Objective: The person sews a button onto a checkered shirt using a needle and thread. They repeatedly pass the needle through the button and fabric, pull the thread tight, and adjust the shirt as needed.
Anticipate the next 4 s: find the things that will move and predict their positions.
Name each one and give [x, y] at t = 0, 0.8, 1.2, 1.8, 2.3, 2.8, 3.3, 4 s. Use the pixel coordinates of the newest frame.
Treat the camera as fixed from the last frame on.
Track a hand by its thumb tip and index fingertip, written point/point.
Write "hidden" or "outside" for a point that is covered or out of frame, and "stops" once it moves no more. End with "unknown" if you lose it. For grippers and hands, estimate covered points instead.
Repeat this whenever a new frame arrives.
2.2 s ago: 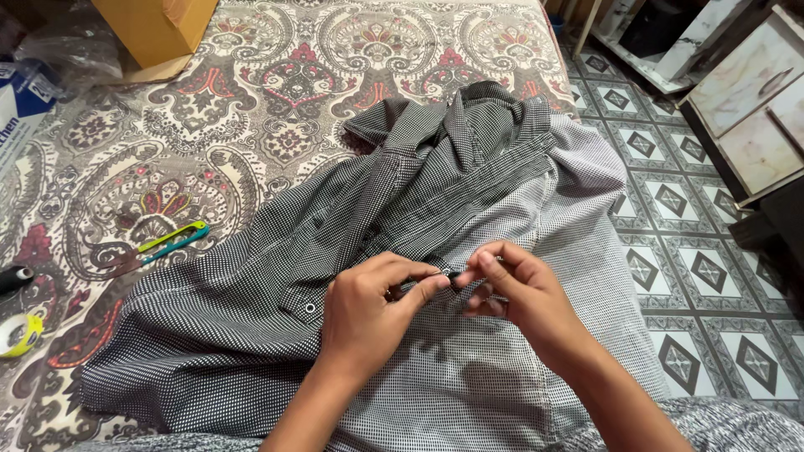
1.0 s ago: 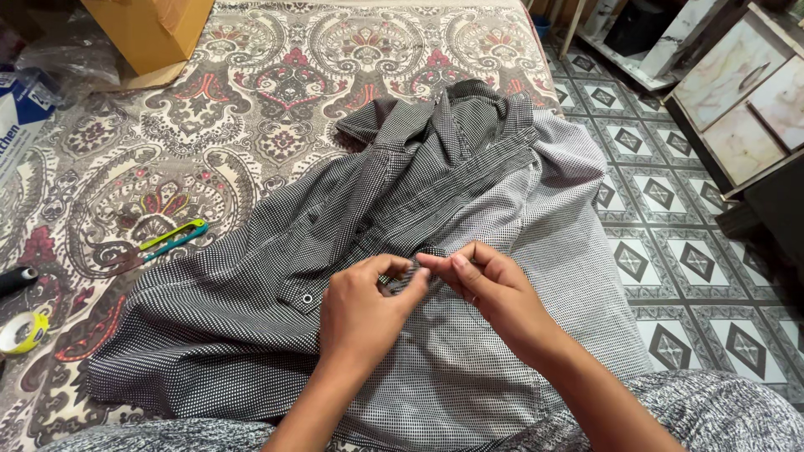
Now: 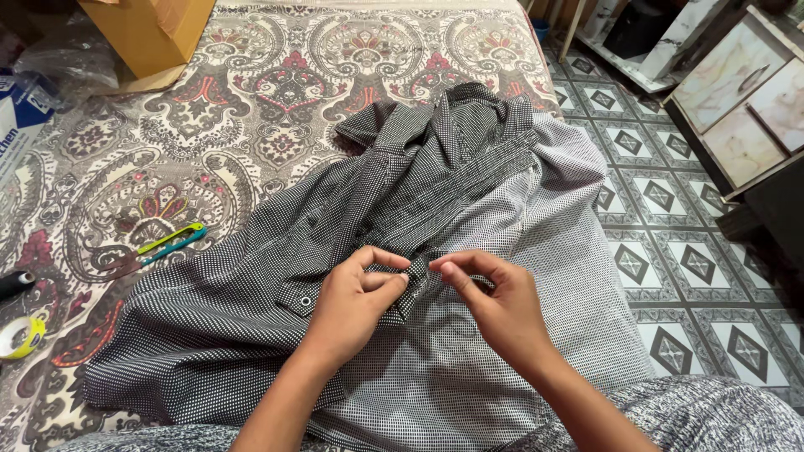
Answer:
sewing needle with thread: [427, 265] [418, 273] [425, 268] [430, 269] [445, 258] [467, 224] [491, 229] [541, 232]
left hand: [403, 280]/[401, 271] [403, 276]/[377, 260] [399, 272]/[379, 259] [391, 269]/[389, 258] [397, 273]/[390, 258] [399, 269]/[401, 260] [397, 257]/[397, 249] [360, 241]/[367, 228]
right hand: [443, 271]/[434, 267] [428, 279]/[422, 269] [438, 269]/[431, 267] [456, 265]/[446, 270] [455, 246]/[446, 253] [476, 220]/[470, 227] [499, 224]/[490, 230] [567, 233]/[564, 233]

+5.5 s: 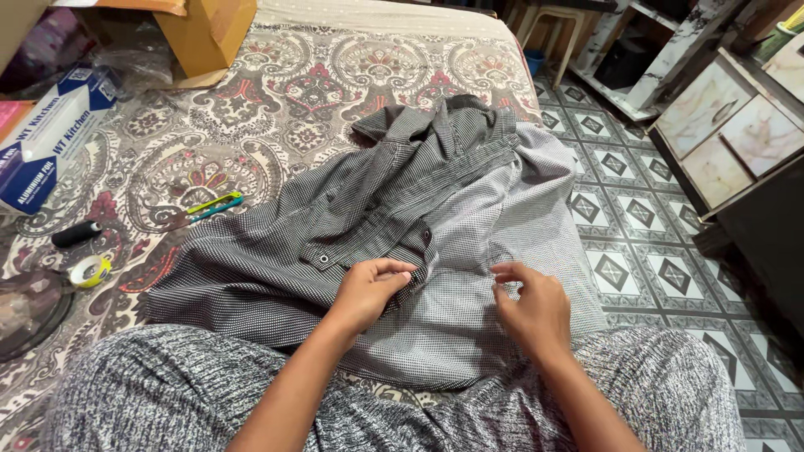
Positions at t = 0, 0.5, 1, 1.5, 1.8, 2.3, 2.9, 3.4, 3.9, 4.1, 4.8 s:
green and teal thread snips: [206, 208] [206, 208] [206, 208] [206, 208] [214, 202] [357, 198] [495, 260] [462, 270] [450, 271] [455, 261] [505, 249]
left hand: [408, 276]/[414, 272] [392, 259]/[390, 255] [351, 236]/[352, 227] [250, 204]/[253, 190] [224, 217]/[215, 184] [338, 190]/[346, 185] [438, 301]/[424, 272] [413, 269]/[424, 262] [410, 263]/[421, 255] [413, 259]/[422, 251] [418, 271]/[430, 259]
right hand: [496, 286]/[493, 270] [427, 271]/[417, 252] [372, 245]/[362, 229] [336, 219]/[326, 205] [347, 222]/[337, 209] [393, 186]/[375, 203] [468, 263]/[487, 271] [427, 277]/[438, 274] [424, 276]/[432, 279] [429, 266]/[429, 267] [478, 237]/[483, 224]

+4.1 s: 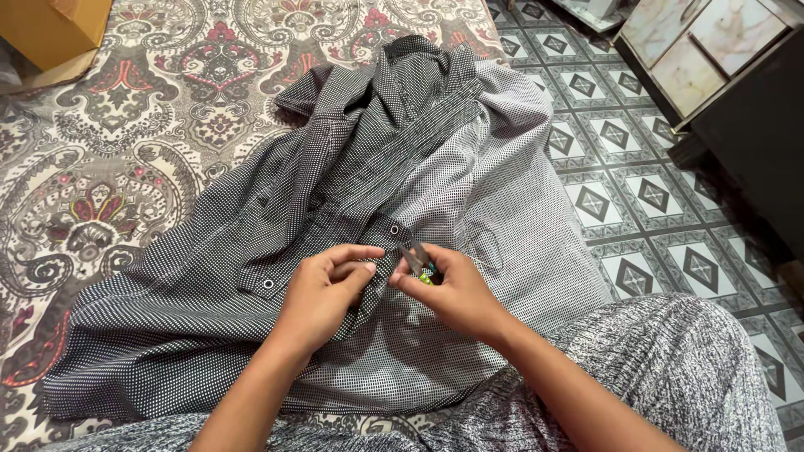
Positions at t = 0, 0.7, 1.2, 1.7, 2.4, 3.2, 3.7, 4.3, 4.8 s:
green and teal thread snips: [423, 266] [483, 239] [487, 234] [476, 241] [427, 267] [386, 284] [381, 281] [374, 279] [372, 275]
left hand: [373, 268]/[383, 253] [380, 286]/[393, 267] [391, 294]/[389, 280] [396, 299]/[388, 294] [366, 253]/[359, 259] [373, 255]/[366, 244] stops
right hand: [392, 277]/[393, 276] [447, 229]/[451, 206] [452, 219]/[459, 200] [442, 226]/[445, 211] [412, 277]/[428, 281] [375, 287]/[401, 301] [367, 286]/[390, 305] [363, 280]/[374, 307] [360, 279]/[377, 304]

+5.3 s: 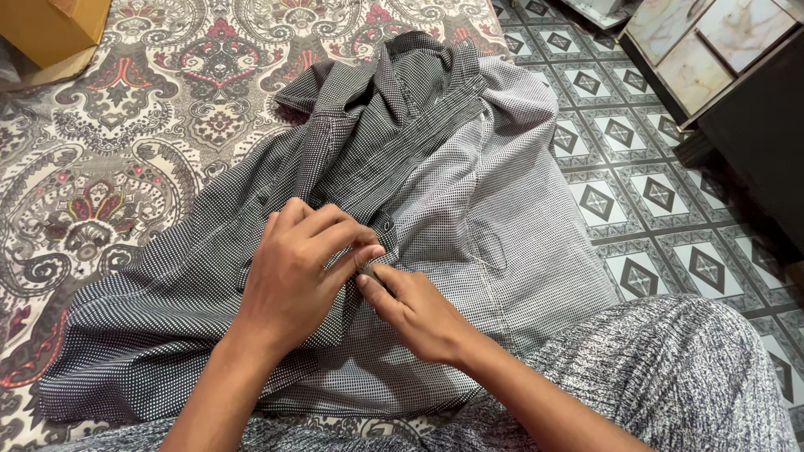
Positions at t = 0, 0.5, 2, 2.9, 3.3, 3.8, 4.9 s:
green and teal thread snips: [373, 275] [373, 274] [259, 188] [154, 230] stops
sewing needle with thread: hidden hidden hidden hidden [328, 260] [351, 262] [408, 290]
left hand: [375, 251]/[368, 245] [376, 252]/[367, 246] [275, 292]/[274, 286] [272, 240]/[279, 244] [318, 254]/[329, 260] [338, 260]/[345, 261] [395, 300]/[395, 288]
right hand: [360, 278]/[381, 310] [361, 276]/[380, 309] [255, 203]/[246, 176] [330, 194]/[318, 177] [326, 275]/[341, 267] [344, 276]/[344, 277] [422, 289]/[418, 294]

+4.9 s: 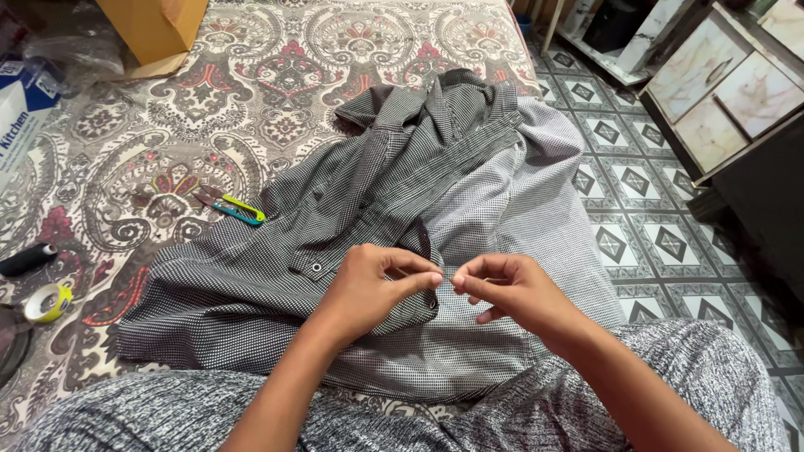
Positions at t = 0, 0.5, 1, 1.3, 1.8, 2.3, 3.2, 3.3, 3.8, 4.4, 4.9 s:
sewing needle with thread: [447, 279] [452, 271] [445, 271] [459, 267] [463, 265] [449, 262] [462, 257] [461, 257] [460, 258] [461, 261] [452, 254]
left hand: [439, 283]/[437, 275] [440, 275]/[437, 269] [438, 273]/[437, 266] [456, 281]/[454, 278] [449, 272]/[456, 270] [445, 252]/[440, 247] [458, 253]/[455, 249] [457, 253]/[454, 249] [456, 255]/[452, 247] [456, 257]/[452, 250] [445, 248]/[442, 243]
right hand: [459, 280]/[453, 286] [471, 275]/[464, 272] [453, 280]/[443, 281] [472, 261]/[460, 261] [468, 262]/[469, 258] [455, 281]/[456, 280] [463, 267]/[483, 274] [464, 268]/[484, 276] [462, 269]/[490, 277] [458, 274]/[498, 279] [458, 264]/[480, 268]

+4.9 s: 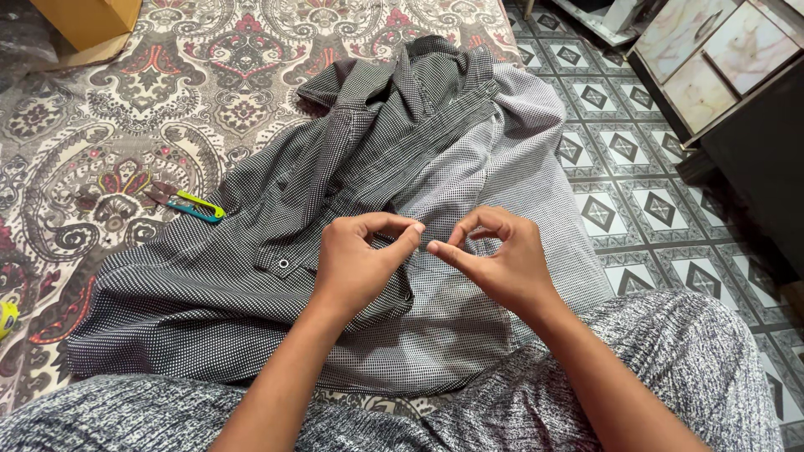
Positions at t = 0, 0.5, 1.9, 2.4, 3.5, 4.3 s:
sewing needle with thread: [425, 237] [429, 228] [410, 230] [423, 235] [403, 234] [412, 237]
left hand: [417, 232]/[415, 226] [416, 225]/[414, 223] [400, 223]/[393, 220] [419, 242]/[414, 238] [395, 226]/[392, 223] [404, 232]/[399, 227]
right hand: [432, 248]/[455, 251] [446, 232]/[462, 236] [434, 252]/[423, 243] [429, 202]/[416, 198] [413, 244]/[406, 247] [418, 251]/[433, 257]

